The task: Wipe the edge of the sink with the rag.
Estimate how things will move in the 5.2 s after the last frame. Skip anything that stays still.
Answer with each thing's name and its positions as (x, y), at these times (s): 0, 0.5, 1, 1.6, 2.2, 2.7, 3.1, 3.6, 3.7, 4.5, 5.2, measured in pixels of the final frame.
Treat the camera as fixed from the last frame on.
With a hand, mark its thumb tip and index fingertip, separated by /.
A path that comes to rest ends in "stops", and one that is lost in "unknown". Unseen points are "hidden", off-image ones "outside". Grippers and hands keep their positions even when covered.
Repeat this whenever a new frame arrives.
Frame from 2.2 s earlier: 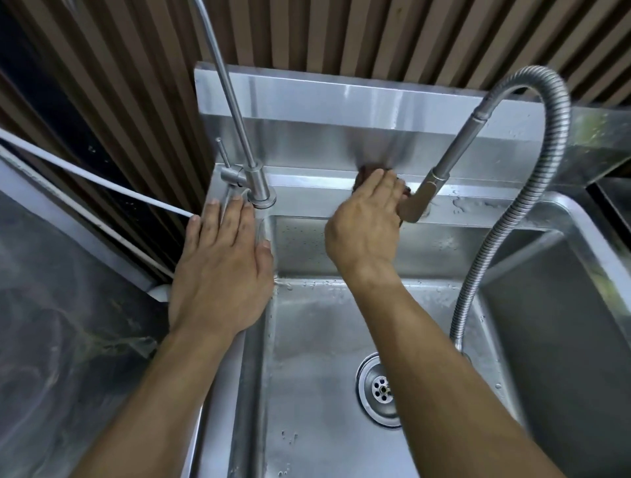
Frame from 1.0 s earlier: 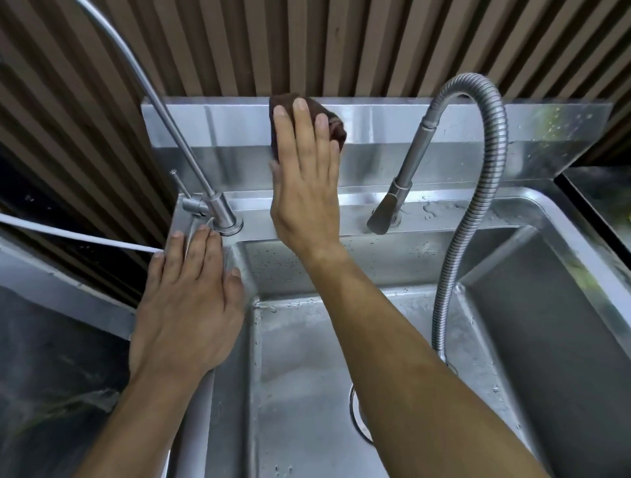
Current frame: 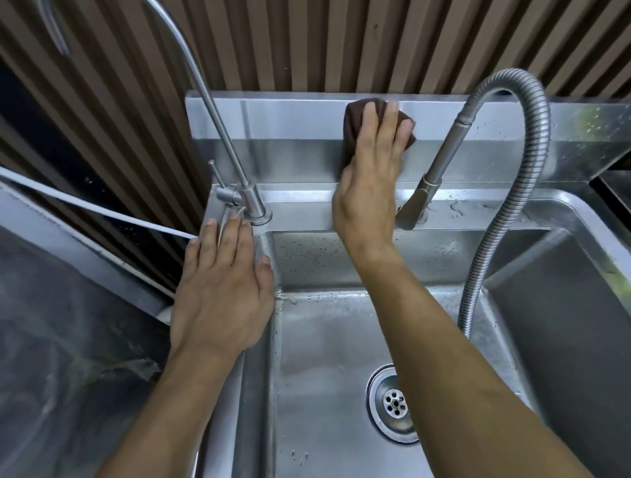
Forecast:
brown rag: (376, 128) (354, 141) (352, 192) (338, 198) outside (491, 120) (511, 132) (485, 118) (456, 118) (525, 113) (495, 118)
left hand: (262, 256)/(243, 220) (261, 256)/(243, 220) (261, 257)/(243, 222) (287, 251)/(282, 207) (375, 172)/(366, 113) (393, 170)/(407, 110) (387, 157)/(410, 97) (385, 153)/(401, 100) stops
right hand: (366, 175)/(377, 112) (358, 187)/(368, 123) (348, 217)/(358, 183) (349, 215)/(343, 195) outside (465, 161)/(473, 110) (517, 131)/(553, 91) (451, 150)/(473, 98) (417, 156)/(427, 105) (504, 111)/(532, 72) (478, 135)/(493, 93)

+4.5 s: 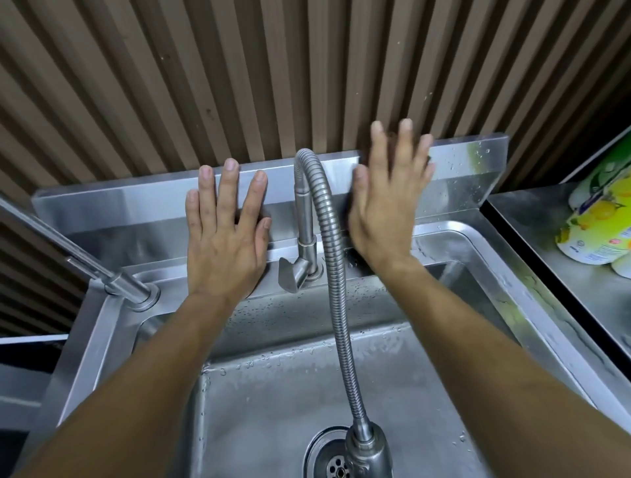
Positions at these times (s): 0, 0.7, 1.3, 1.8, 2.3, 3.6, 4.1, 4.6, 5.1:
brown rag: (385, 163) (359, 170) (380, 168) (380, 185) (410, 162) (345, 255) (349, 254) (354, 252) (358, 251)
left hand: (263, 214)/(253, 168) (263, 216)/(254, 170) (264, 218)/(255, 166) (281, 215)/(273, 166) (285, 216)/(268, 168) (268, 250)/(268, 199) (258, 265)/(232, 205) (256, 266)/(216, 203) (256, 265)/(219, 205)
right hand: (364, 164)/(382, 126) (348, 188)/(351, 148) (371, 179)/(380, 145) (387, 174)/(401, 135) (415, 153)/(455, 139) (337, 294)/(326, 246) unknown

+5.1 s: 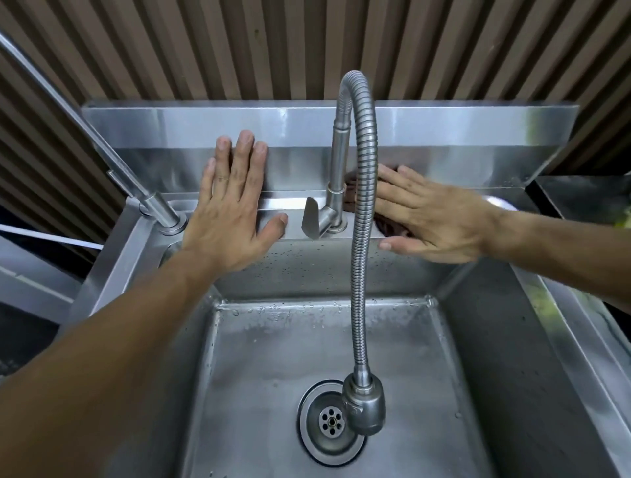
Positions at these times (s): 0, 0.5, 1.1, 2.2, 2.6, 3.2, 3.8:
brown rag: (386, 209) (379, 200) (446, 196) (418, 193) (385, 197) (446, 168) (398, 147)
left hand: (281, 209)/(255, 141) (305, 193)/(322, 132) (319, 192)/(330, 133) (317, 190)/(331, 134) (317, 194)/(330, 133) (316, 193)/(331, 132) (322, 183)/(343, 131)
right hand: (376, 237)/(358, 187) (372, 221)/(366, 188) (427, 215)/(450, 189) (399, 212)/(422, 184) (365, 211)/(378, 187) (428, 181)/(449, 156) (380, 184)/(400, 127)

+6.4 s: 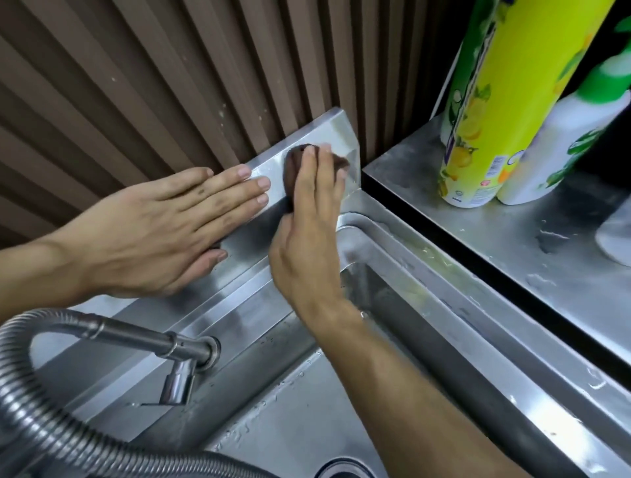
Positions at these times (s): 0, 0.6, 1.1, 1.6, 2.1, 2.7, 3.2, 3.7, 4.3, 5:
brown rag: (308, 172) (334, 197) (323, 222) (351, 190) (361, 204) (398, 248) (438, 285) (453, 296) (406, 252) (541, 369)
left hand: (227, 240)/(256, 184) (258, 229)/(296, 170) (308, 196)/(350, 143) (312, 193)/(348, 142) (314, 209)/(359, 164) (354, 254)/(368, 192) (365, 263)/(385, 207) (391, 257)/(398, 208) (388, 265)/(401, 220) (421, 287)/(435, 239)
right hand: (304, 223)/(318, 151) (304, 224)/(354, 190) (298, 251)/(330, 208) (325, 214)/(372, 181) (340, 225)/(364, 184) (391, 276)/(398, 231) (424, 315)/(445, 264) (444, 320)/(462, 273) (414, 277)/(420, 236) (536, 405)/(551, 345)

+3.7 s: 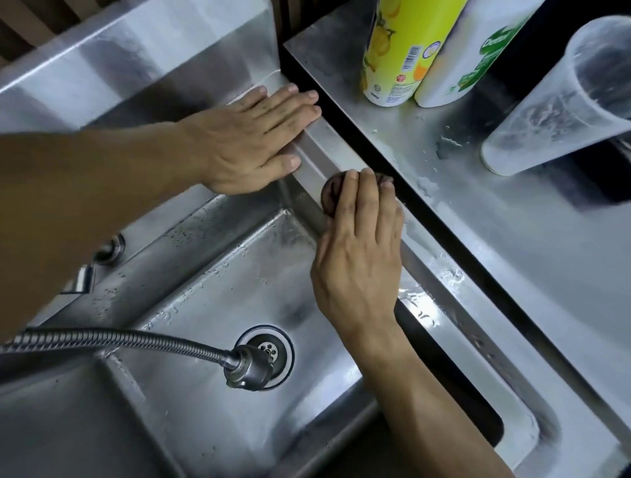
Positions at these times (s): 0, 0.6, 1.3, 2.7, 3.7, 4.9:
brown rag: (352, 194) (318, 149) (406, 254) (496, 356) (509, 392) (541, 452)
left hand: (301, 153)/(316, 99) (299, 162)/(318, 113) (327, 185)/(347, 137) (414, 281)/(441, 235) (458, 341)/(489, 293) (501, 400)/(517, 342)
right hand: (341, 215)/(364, 173) (322, 175)/(334, 133) (396, 278)/(419, 236) (486, 383)/(508, 335) (512, 435)/(511, 376) outside/(533, 429)

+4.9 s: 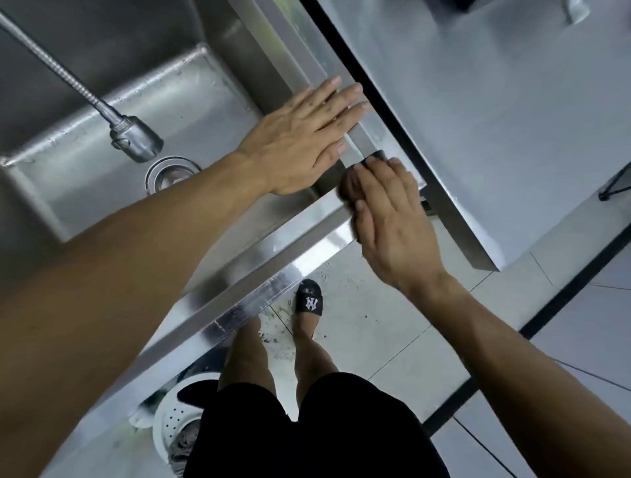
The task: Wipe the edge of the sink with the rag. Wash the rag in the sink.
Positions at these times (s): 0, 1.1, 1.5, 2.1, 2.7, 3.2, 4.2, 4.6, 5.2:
brown rag: (365, 179) (193, 187) (110, 195) (96, 179) (170, 215) (186, 182) (204, 190) (182, 199) (192, 191)
left hand: (341, 141)/(359, 97) (135, 204)/(151, 201) (4, 99)/(42, 114) outside (58, 145)/(110, 169) (169, 172)/(170, 171) (174, 166)/(195, 170) (171, 175)/(184, 177) (154, 171)/(183, 172)
right hand: (364, 200)/(364, 168) (198, 192)/(185, 176) (112, 199)/(91, 185) (96, 178)/(77, 177) (154, 198)/(153, 204) (191, 160)/(188, 162) (174, 160)/(173, 174) (161, 170)/(169, 192) (168, 163)/(166, 176)

